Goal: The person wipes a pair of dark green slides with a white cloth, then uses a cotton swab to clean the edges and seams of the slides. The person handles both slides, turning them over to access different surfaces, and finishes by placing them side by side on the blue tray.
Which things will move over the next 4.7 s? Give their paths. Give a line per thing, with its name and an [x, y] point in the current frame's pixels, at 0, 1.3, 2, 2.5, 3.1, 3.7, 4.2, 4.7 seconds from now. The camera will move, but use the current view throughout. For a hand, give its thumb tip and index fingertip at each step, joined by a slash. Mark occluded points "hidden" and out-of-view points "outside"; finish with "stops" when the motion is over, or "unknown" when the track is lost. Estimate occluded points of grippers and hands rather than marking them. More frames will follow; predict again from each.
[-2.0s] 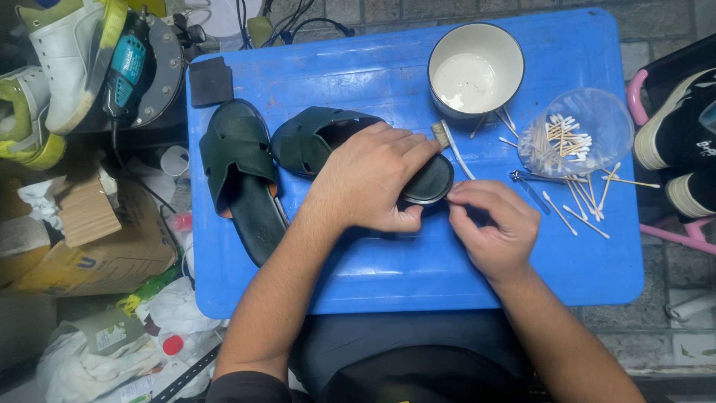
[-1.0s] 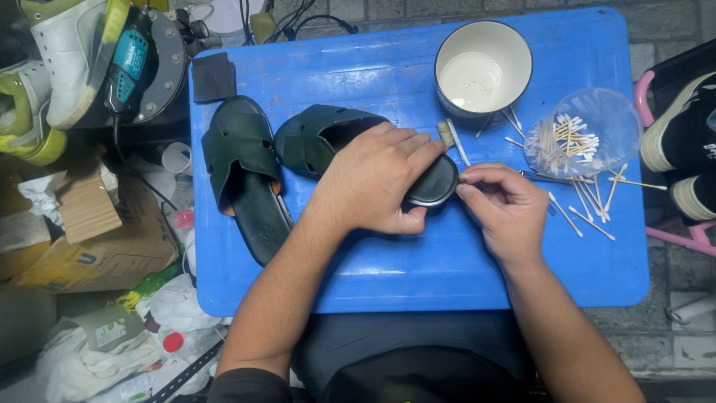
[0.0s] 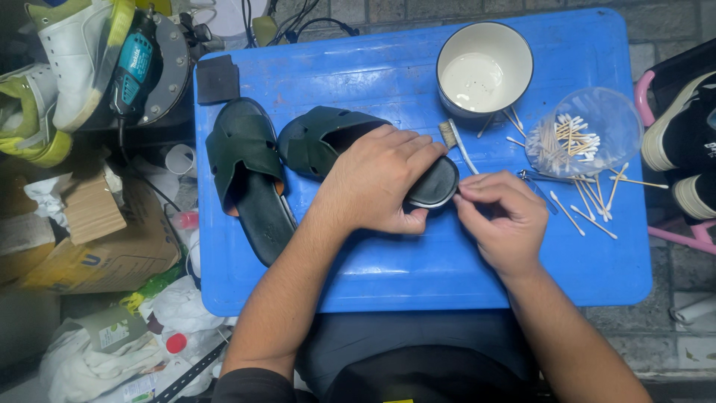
dark green slide sandal: [367, 157] [370, 157] [366, 160] [366, 163] [363, 164] [383, 182] [371, 201] [376, 197]
small dark folded piece of sandpaper: [458, 191] hidden [458, 201] [455, 210] [485, 188] [506, 164] [488, 166] [470, 170]
left hand: [420, 214]/[442, 147] [421, 214]/[445, 145] [418, 219]/[443, 151] [416, 225]/[442, 161] [399, 200]/[415, 178] [382, 203]/[360, 154] [380, 209]/[377, 166] [382, 198]/[379, 170]
right hand: [458, 196]/[464, 192] [474, 196]/[481, 192] [462, 199]/[468, 189] [462, 207]/[463, 201] [494, 183]/[504, 173] [509, 173]/[512, 165] [491, 179]/[493, 170] [471, 181]/[473, 171]

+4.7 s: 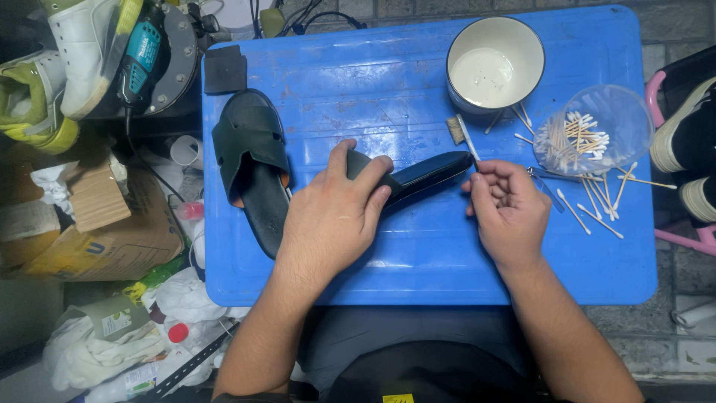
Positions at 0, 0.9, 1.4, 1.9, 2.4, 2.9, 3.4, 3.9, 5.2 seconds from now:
small dark folded piece of sandpaper: [475, 166] [469, 171] [446, 181] [454, 173] [468, 165] [470, 163] [457, 176] [469, 166] [457, 175]
left hand: [389, 191]/[386, 163] [379, 219]/[383, 169] stops
right hand: [476, 176]/[478, 167] [466, 179]/[470, 168] [453, 189]/[457, 177] [456, 186]/[457, 169] [474, 179]/[479, 166] [469, 176]/[474, 166] [456, 185]/[461, 175] [466, 179]/[470, 168] [458, 182]/[462, 171]

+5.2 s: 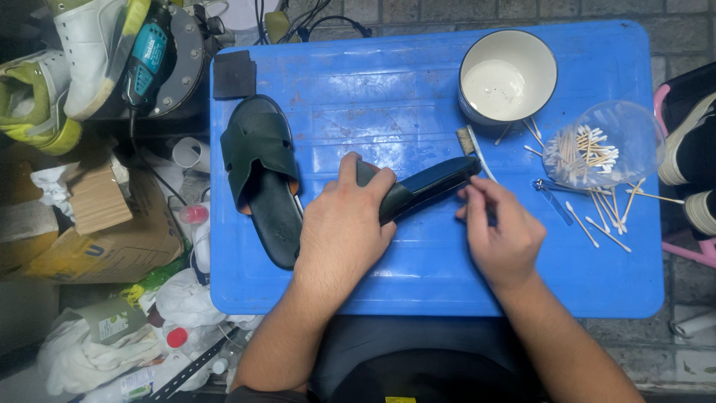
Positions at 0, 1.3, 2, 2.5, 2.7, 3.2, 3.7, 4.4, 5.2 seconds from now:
dark green slide sandal: [392, 198] [418, 164] [397, 166] [395, 157] stops
small dark folded piece of sandpaper: [469, 180] hidden [493, 181] [475, 197] [490, 189] [487, 181] [484, 197] [502, 198] [489, 212]
left hand: [387, 228]/[390, 176] [408, 198]/[409, 140] [434, 210]/[464, 140] [433, 195]/[463, 125] [437, 193]/[464, 122] [437, 191]/[462, 123] [433, 190]/[461, 118] stops
right hand: [470, 187]/[473, 176] [531, 177]/[534, 170] [494, 187]/[501, 180] [478, 199]/[486, 193] [492, 192]/[498, 188] [489, 188]/[497, 181] [489, 195]/[496, 183] [479, 187]/[481, 190] [474, 190]/[482, 191]

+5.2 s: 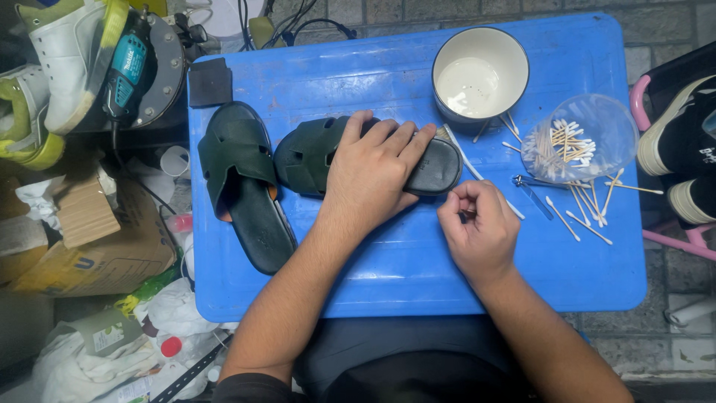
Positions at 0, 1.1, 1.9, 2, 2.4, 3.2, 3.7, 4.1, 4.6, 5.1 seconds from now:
small dark folded piece of sandpaper: [467, 214] [462, 222] [459, 205] [458, 203] [456, 194] [453, 197] [456, 197] hidden hidden hidden
right hand: [451, 192]/[458, 193] [442, 196]/[451, 197] [469, 198]/[479, 189] [468, 192]/[475, 183] [458, 200]/[464, 193] [451, 198]/[463, 201] [452, 200]/[464, 206] [455, 208]/[476, 203] [450, 200]/[459, 201] [471, 201]/[475, 206]

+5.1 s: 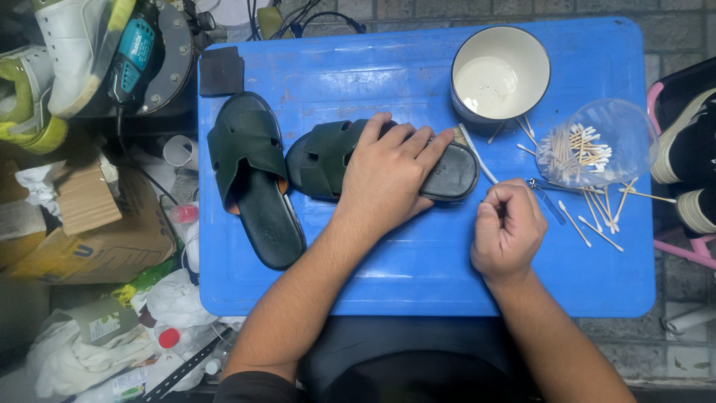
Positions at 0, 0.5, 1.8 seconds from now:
dark green slide sandal: [381, 165] [365, 153] [373, 153]
dark green slide sandal: [254, 180] [254, 180] [287, 179]
left hand: [427, 197]/[447, 129] [404, 191]/[435, 171] [259, 192]/[244, 163]
right hand: [486, 199]/[489, 205] [478, 197]/[493, 188] [409, 143]/[403, 119]

